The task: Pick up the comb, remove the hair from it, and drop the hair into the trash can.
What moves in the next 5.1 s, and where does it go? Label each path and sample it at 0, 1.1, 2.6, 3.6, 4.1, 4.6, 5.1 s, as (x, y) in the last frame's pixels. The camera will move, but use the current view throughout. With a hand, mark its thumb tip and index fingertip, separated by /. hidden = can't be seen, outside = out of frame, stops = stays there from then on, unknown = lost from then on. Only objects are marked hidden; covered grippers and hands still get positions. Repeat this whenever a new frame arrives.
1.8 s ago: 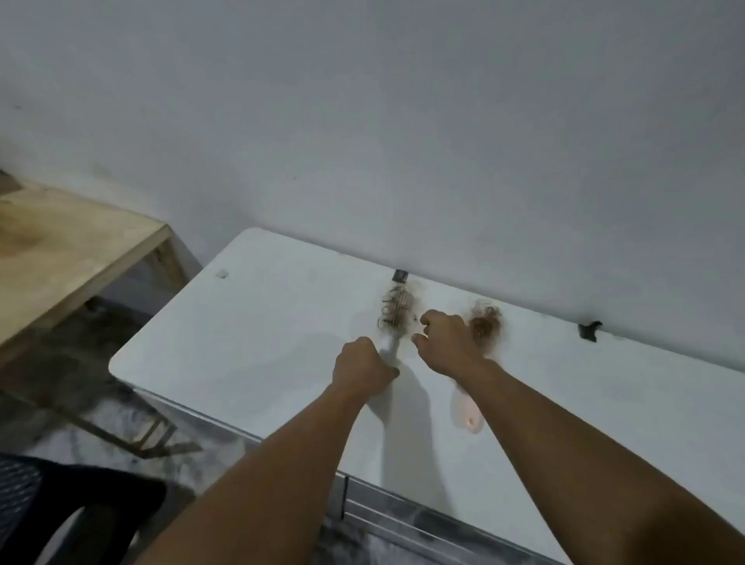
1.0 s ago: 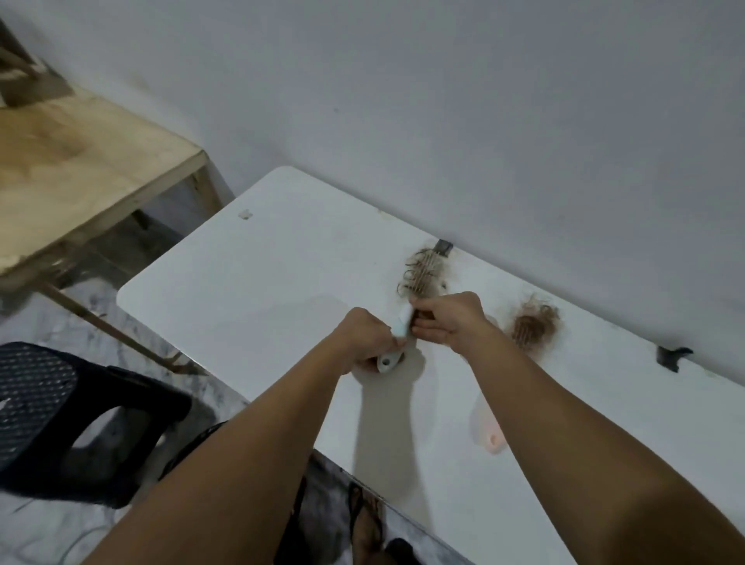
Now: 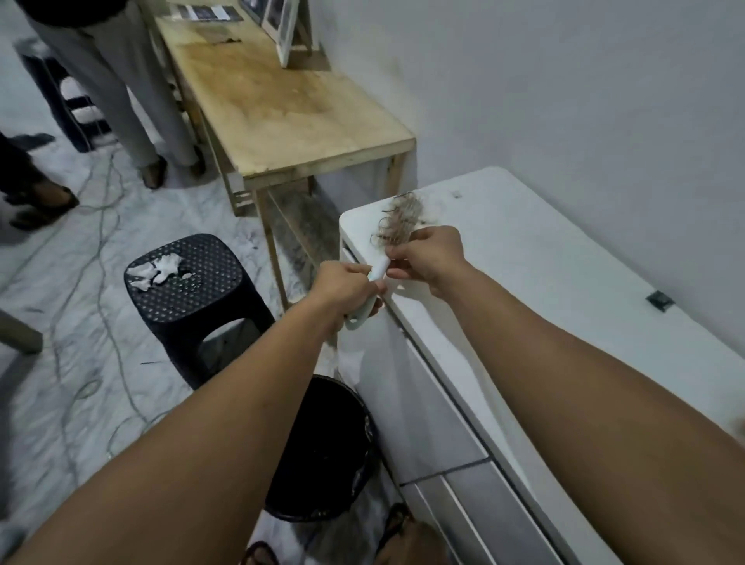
pale mint hairbrush: (382, 261) (277, 417) (281, 456) (268, 457) (283, 457) (285, 456) (278, 455)
tangled brown hair: (398, 219) (279, 383) (282, 432) (272, 426) (287, 432) stops
left hand: (381, 288)/(382, 282) (283, 428)/(285, 423) (283, 473)/(279, 468) (269, 471)/(268, 465) (284, 457)/(284, 464) (285, 442)/(288, 457) (276, 444)/(282, 456)
right hand: (388, 260)/(393, 253) (275, 416)/(279, 406) (306, 423)/(306, 428) (341, 424)/(339, 431) (320, 442)/(311, 431) (300, 455)/(301, 450) (333, 423)/(327, 421)

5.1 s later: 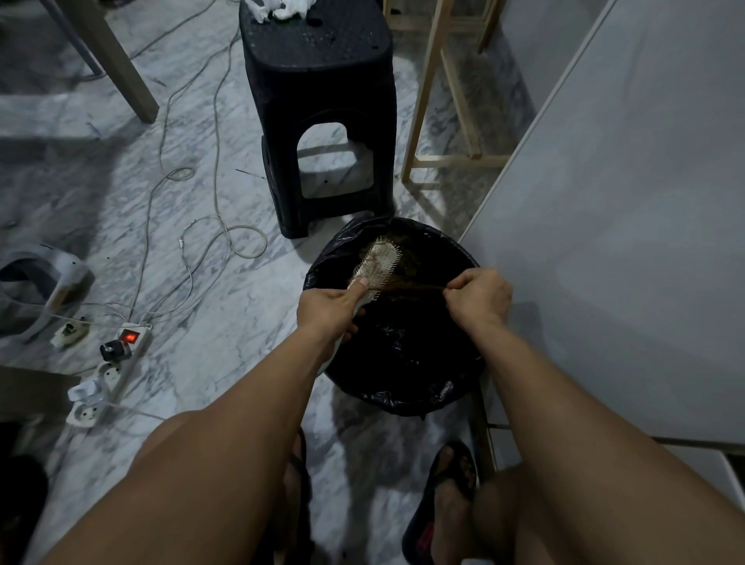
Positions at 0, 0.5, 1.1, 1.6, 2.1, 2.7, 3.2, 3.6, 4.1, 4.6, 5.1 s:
pale mint hairbrush: (362, 291) (371, 297) (345, 282) (327, 270) (369, 288) (358, 285) (361, 288) (371, 294) (357, 287) (366, 302) (358, 296)
tangled brown hair: (388, 263) (397, 268) (373, 254) (345, 234) (392, 255) (384, 246) (385, 251) (398, 260) (385, 253) (402, 274) (394, 267)
left hand: (366, 274)/(366, 298) (380, 280)/(375, 298) (351, 264)/(346, 285) (331, 252)/(332, 272) (371, 279)/(374, 292) (361, 280)/(363, 281) (374, 266)/(369, 288) (384, 274)/(378, 296) (368, 265)/(363, 286) (384, 288)/(369, 312) (372, 279)/(362, 305)
right hand: (453, 290)/(444, 284) (410, 285)/(417, 279) (437, 298)/(435, 296) (476, 307)/(486, 306) (392, 298)/(397, 283) (423, 287)/(422, 288) (426, 300)/(423, 284) (412, 272)/(421, 268) (458, 288)/(455, 290) (422, 291)/(426, 271) (464, 282)/(458, 277)

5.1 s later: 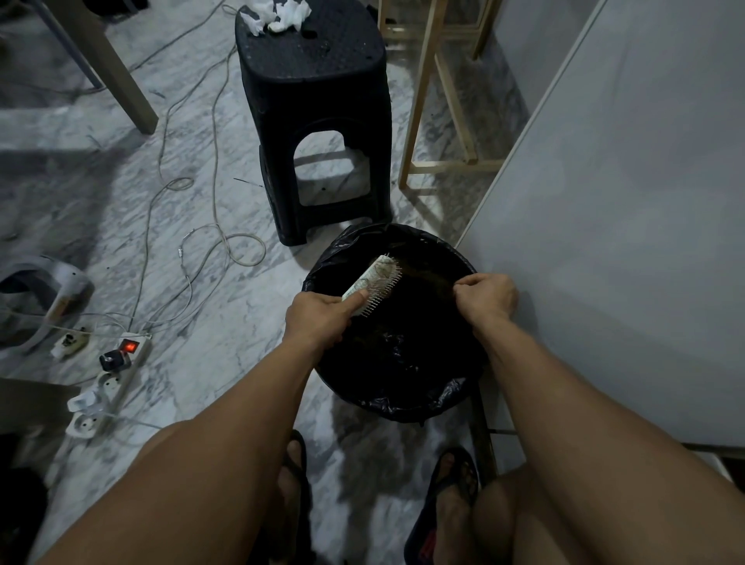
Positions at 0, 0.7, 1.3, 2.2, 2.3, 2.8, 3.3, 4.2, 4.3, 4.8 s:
pale mint hairbrush: (354, 303) (344, 285) (366, 295) (357, 305) (359, 308) (362, 312) (359, 305) (357, 307) (347, 306) (354, 303)
tangled brown hair: (390, 274) (365, 251) (391, 263) (390, 278) (394, 280) (403, 286) (419, 283) (419, 283) (422, 283) (393, 292)
left hand: (368, 286)/(358, 312) (354, 266)/(349, 290) (378, 276)/(373, 294) (374, 286)/(364, 309) (377, 292)/(367, 315) (379, 299)/(365, 323) (371, 290)/(362, 317) (374, 301)/(357, 325) (364, 297)/(346, 324) (362, 307)/(363, 318)
right hand: (461, 288)/(454, 283) (473, 318)/(476, 315) (395, 290)/(385, 295) (420, 298)/(417, 276) (403, 293)/(411, 259) (413, 278)/(414, 275) (429, 287)/(428, 276) (439, 282)/(428, 282) (453, 281)/(441, 280) (394, 294)/(388, 282)

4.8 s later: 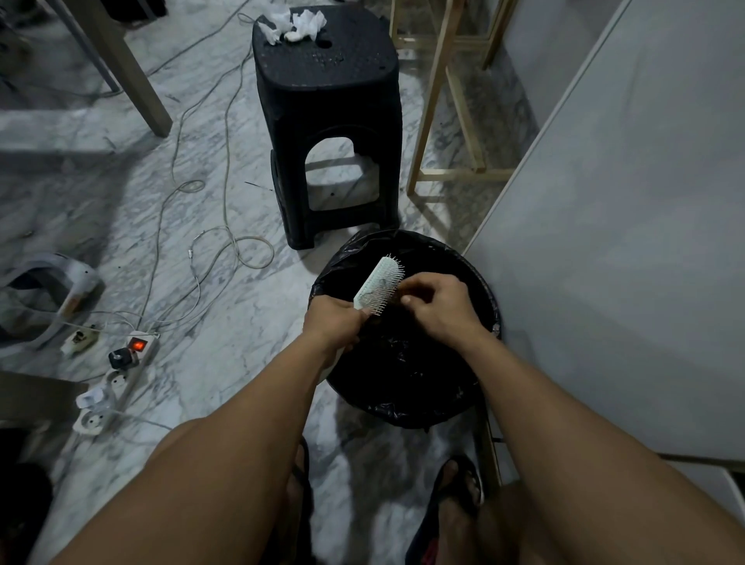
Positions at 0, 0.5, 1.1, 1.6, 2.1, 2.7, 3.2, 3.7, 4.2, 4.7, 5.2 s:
pale mint hairbrush: (363, 308) (372, 314) (372, 313) (374, 313) (374, 313) (372, 311) (378, 313) (375, 315) (357, 303) stops
tangled brown hair: (402, 297) (409, 290) (419, 281) hidden hidden (432, 280) hidden hidden hidden hidden (406, 299)
left hand: (370, 311)/(371, 322) (378, 315)/(381, 322) (376, 314)/(377, 322) (380, 314)/(382, 321) (378, 315)/(382, 318) (386, 295)/(374, 322) (394, 299)/(384, 323) (395, 306)/(385, 322) (367, 293)/(363, 311) (367, 310)/(372, 311) (363, 303)/(374, 301)
right hand: (403, 299)/(396, 287) (391, 300)/(381, 290) (425, 274)/(418, 277) (388, 292)/(386, 289) (402, 281)/(408, 271) (441, 267)/(438, 268) (427, 274)/(425, 277) (424, 271)/(420, 271) (459, 298)/(457, 294) (392, 286)/(397, 276) (405, 281)/(400, 284)

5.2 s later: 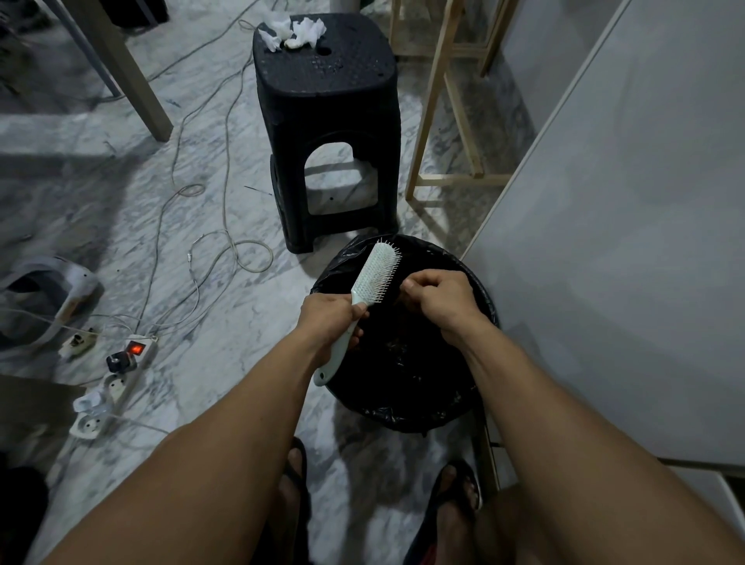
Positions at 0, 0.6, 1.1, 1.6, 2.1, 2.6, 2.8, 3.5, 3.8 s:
pale mint hairbrush: (360, 305) (366, 304) (371, 304) (377, 305) (380, 312) (395, 278) (407, 239) hidden hidden
left hand: (361, 307)/(372, 305) (366, 308)/(377, 308) (369, 306)/(382, 303) (376, 305)/(386, 305) (383, 315)/(376, 316) (400, 292)/(390, 283) (405, 254)/(399, 240) unknown
right hand: (402, 285)/(398, 288) (402, 301)/(407, 283) (410, 284)/(416, 272) (392, 281)/(404, 271) (409, 269)/(418, 251) (438, 241)/(440, 244) (463, 199)/(471, 206) unknown

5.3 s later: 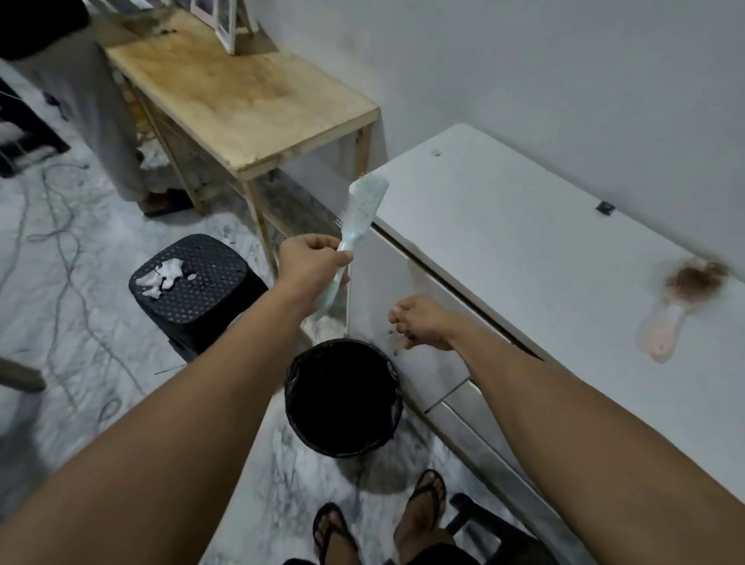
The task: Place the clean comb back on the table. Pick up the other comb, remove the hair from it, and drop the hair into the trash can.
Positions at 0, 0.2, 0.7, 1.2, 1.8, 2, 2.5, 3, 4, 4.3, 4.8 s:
pale mint hairbrush: (348, 238) (300, 241) (267, 281) (309, 330) (314, 323) (319, 310) (371, 260) (503, 239) (604, 255) stops
tangled brown hair: (395, 340) (380, 367) (366, 392) hidden hidden hidden hidden hidden hidden hidden hidden
left hand: (351, 255)/(346, 251) (305, 253)/(301, 253) (273, 289)/(269, 287) (312, 339)/(308, 336) (317, 333)/(312, 330) (321, 323)/(316, 315) (368, 277)/(363, 265) (496, 252)/(496, 237) (600, 259)/(600, 256) (602, 256)/(591, 242) (689, 327)/(642, 301)
right hand: (397, 312)/(394, 325) (381, 332)/(379, 345) (368, 364)/(363, 367) (358, 359)/(342, 341) (363, 345)/(354, 349) (360, 277)/(354, 285) (410, 224)/(408, 219) (550, 206)/(549, 207) (642, 229)/(645, 229) (668, 237)/(661, 233) (706, 272)/(714, 268)

